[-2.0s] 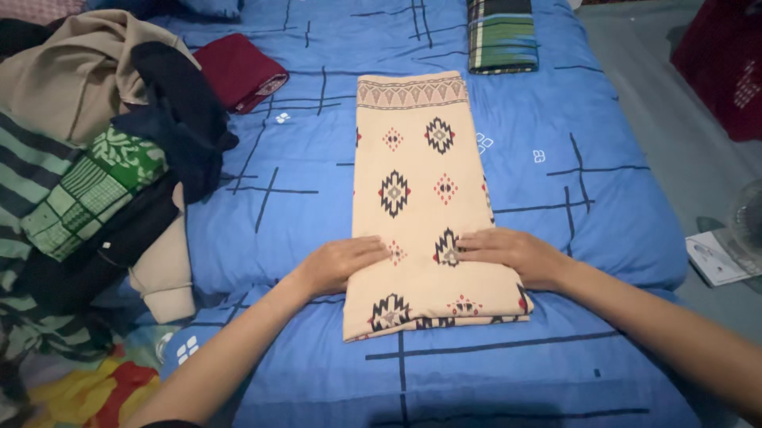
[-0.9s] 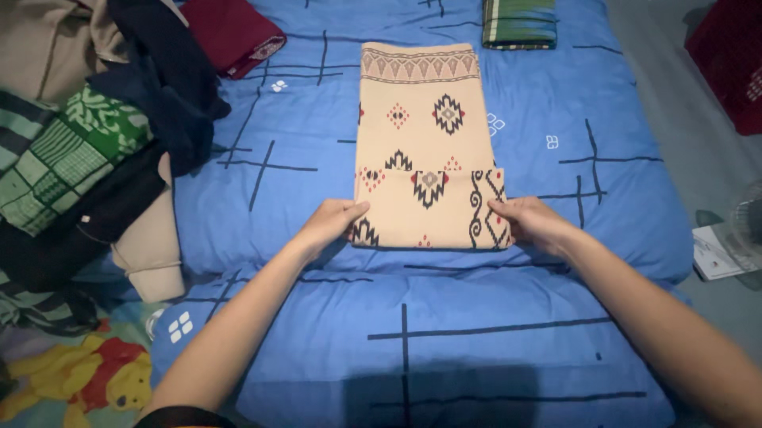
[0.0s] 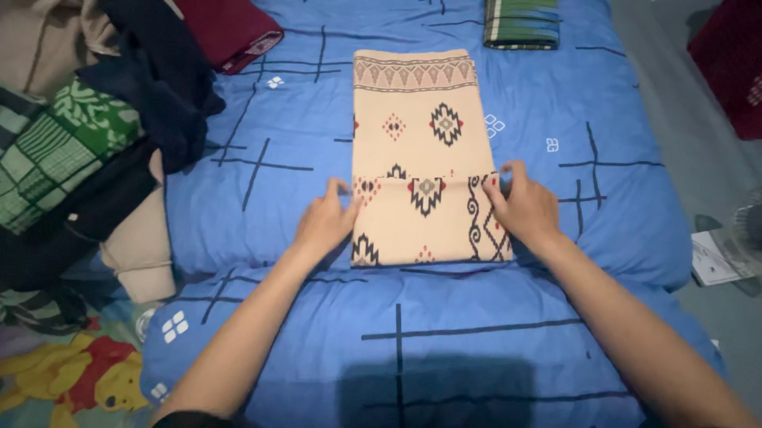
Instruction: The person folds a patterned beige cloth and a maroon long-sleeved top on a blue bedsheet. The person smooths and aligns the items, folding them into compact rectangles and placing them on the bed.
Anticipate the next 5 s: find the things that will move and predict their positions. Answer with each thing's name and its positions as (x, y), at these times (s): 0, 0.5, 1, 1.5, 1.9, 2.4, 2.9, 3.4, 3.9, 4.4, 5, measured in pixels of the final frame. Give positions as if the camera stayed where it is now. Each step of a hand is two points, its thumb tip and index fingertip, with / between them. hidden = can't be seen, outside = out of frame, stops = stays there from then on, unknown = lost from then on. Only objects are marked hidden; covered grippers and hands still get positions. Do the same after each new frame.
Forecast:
patterned beige cloth: (424, 159) (426, 163) (425, 159) (426, 168) (427, 165) (428, 173) (427, 205) (427, 205) (425, 183) (427, 96) (448, 212)
left hand: (360, 203)/(350, 192) (370, 229)/(389, 191) (374, 216)/(386, 189) (369, 195)/(371, 204) (360, 209)/(349, 181) (356, 241)/(365, 214) (396, 273)/(371, 255) (380, 227)/(369, 210) (377, 127)/(382, 95) (400, 105)/(384, 88) (357, 293)/(360, 283)
right hand: (491, 187)/(502, 173) (484, 228)/(473, 180) (488, 220)/(465, 190) (495, 193)/(487, 199) (495, 197)/(504, 169) (516, 237)/(537, 171) (478, 269)/(475, 249) (492, 221)/(494, 226) (473, 149)/(468, 150) (457, 88)/(461, 93) (554, 315)/(522, 288)

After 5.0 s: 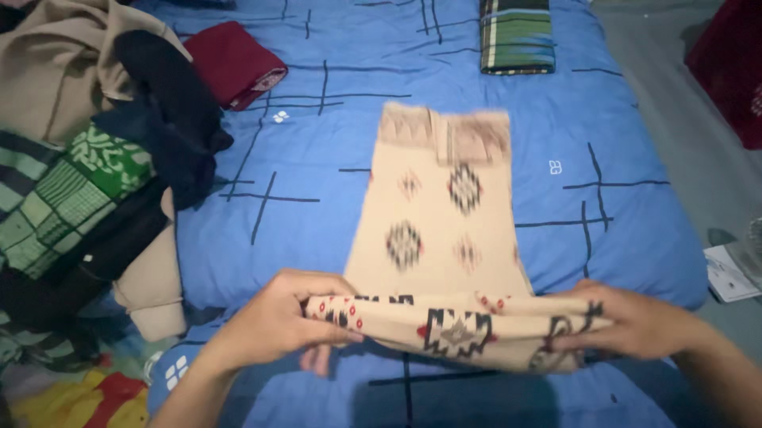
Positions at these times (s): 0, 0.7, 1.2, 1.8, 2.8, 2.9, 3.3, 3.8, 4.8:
patterned beige cloth: (445, 244) outside (402, 175) (408, 159) (400, 148) (403, 150) (402, 171) stops
left hand: (355, 333)/(359, 322) outside (343, 274)/(361, 268) (344, 189)/(360, 194) (343, 196)/(334, 194) (339, 202)/(326, 188) (322, 239)/(328, 196) (354, 240)/(367, 207) (337, 209)/(331, 210)
right hand: (559, 345)/(525, 316) (586, 15)/(585, 25) (499, 269)/(470, 249) (477, 187)/(469, 188) (467, 187)/(466, 197) (469, 191)/(469, 202) (469, 210)/(472, 216) (472, 230)/(453, 197) (470, 207)/(470, 211)

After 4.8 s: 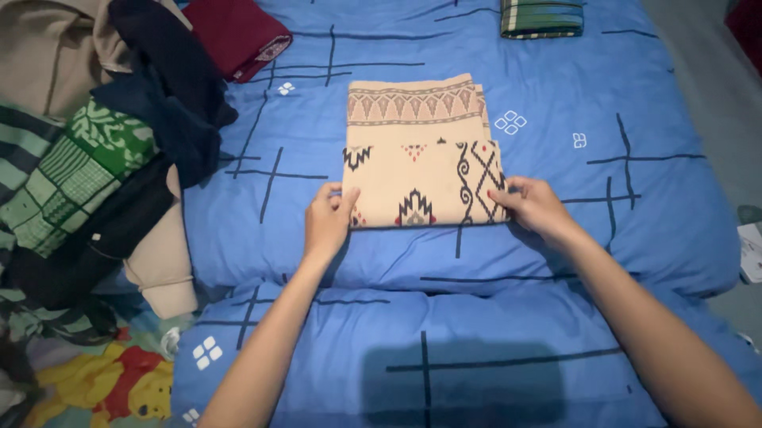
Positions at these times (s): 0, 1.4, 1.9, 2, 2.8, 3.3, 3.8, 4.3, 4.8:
patterned beige cloth: (420, 155) (412, 171) (418, 171) (415, 166) (461, 201) (518, 177) (560, 10) outside outside
left hand: (354, 192)/(347, 192) (352, 158)/(327, 154) (342, 164)/(336, 184) (344, 164)/(337, 184) (337, 177)/(328, 164) (401, 155)/(391, 125) (398, 142)/(389, 114) (401, 138)/(391, 111) (395, 162)/(384, 133)
right hand: (492, 192)/(493, 197) (472, 181)/(494, 202) (361, 163)/(363, 136) (376, 151)/(392, 132) (464, 170)/(465, 190) (558, 153)/(537, 152) outside (585, 56)/(598, 50) (537, 144)/(550, 119)

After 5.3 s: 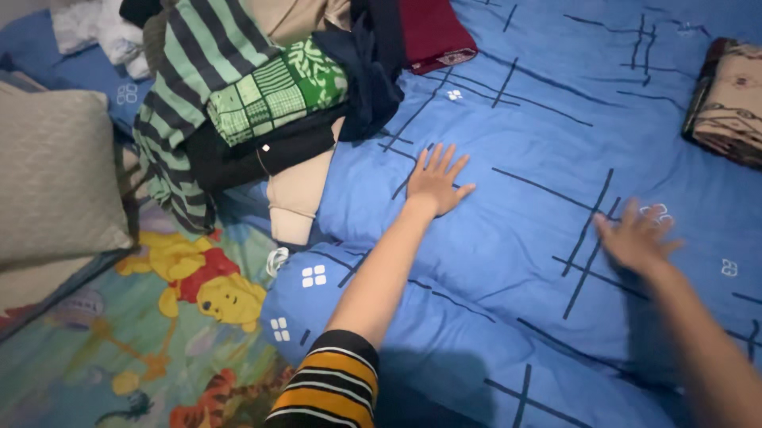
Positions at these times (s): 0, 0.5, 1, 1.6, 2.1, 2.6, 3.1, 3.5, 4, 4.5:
maroon top with patterned trim: (433, 31) (433, 31) (447, 51) (494, 102) (568, 222) (611, 227) (600, 227) (647, 234) (677, 245) (608, 255)
left hand: (473, 189)/(466, 156) (474, 133)/(460, 103) (468, 63)/(457, 53) (509, 163)/(501, 153) (561, 233)/(567, 239) (523, 172)/(531, 175) (520, 162)/(521, 156) (544, 179)/(534, 167) (592, 219)/(583, 205) (509, 202)/(518, 204)
right hand: (596, 216)/(635, 200) (475, 176)/(487, 146) (478, 141)/(480, 126) (533, 165)/(543, 150) (621, 232)/(609, 204) (560, 277)/(571, 242) (610, 225)/(608, 228) outside outside (674, 257)/(657, 250)

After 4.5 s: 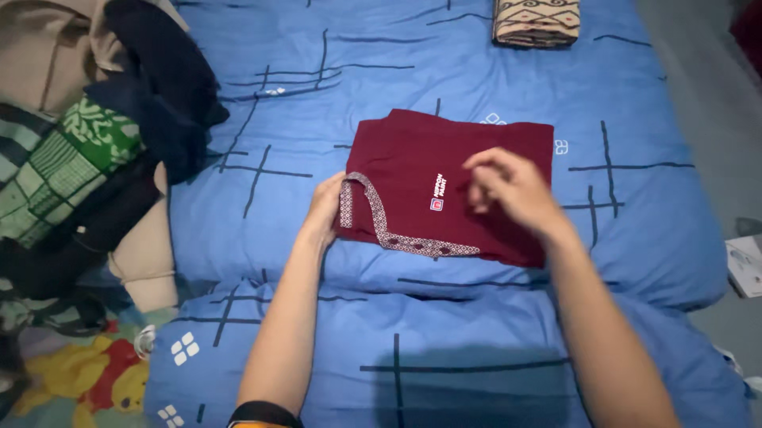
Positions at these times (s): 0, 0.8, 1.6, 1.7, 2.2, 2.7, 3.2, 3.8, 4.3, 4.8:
maroon top with patterned trim: (450, 188) (478, 189) (471, 173) (452, 166) (447, 169) (452, 168) (476, 181) outside (458, 186) (456, 192)
left hand: (348, 177)/(361, 175) (360, 190)/(381, 175) (309, 184)/(293, 150) (286, 178)/(269, 147) (385, 226)/(401, 190) (331, 217)/(355, 187) (222, 206)/(245, 183) (222, 33)/(228, 2) (239, 214)/(261, 207) (429, 168)/(423, 140)
right hand: (479, 171)/(468, 170) (623, 162)/(608, 146) (621, 147)/(642, 128) (628, 143)/(652, 120) (487, 183)/(484, 172) (546, 215)/(543, 186) (701, 177)/(688, 151) outside (609, 249)/(599, 238) (474, 185)/(476, 153)

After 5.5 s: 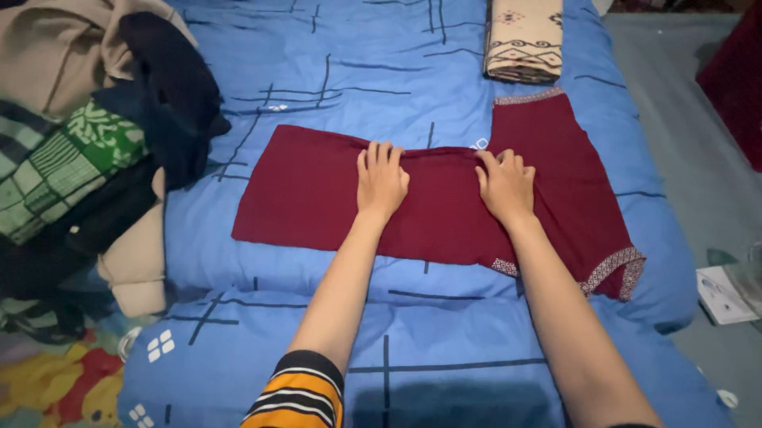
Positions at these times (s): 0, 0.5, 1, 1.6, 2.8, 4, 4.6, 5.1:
left hand: (402, 171)/(401, 151) (401, 168)/(395, 153) (400, 178)/(401, 163) (437, 254)/(438, 256) (402, 207)/(404, 189) (306, 165)/(312, 179) (384, 173)/(370, 173) (308, 145)/(328, 145)
right hand: (479, 171)/(481, 156) (482, 182)/(474, 161) (476, 181)/(482, 178) (496, 180)/(510, 167) (482, 181)/(484, 170) (585, 146)/(575, 137) (528, 162)/(566, 140) (562, 165)/(561, 140)

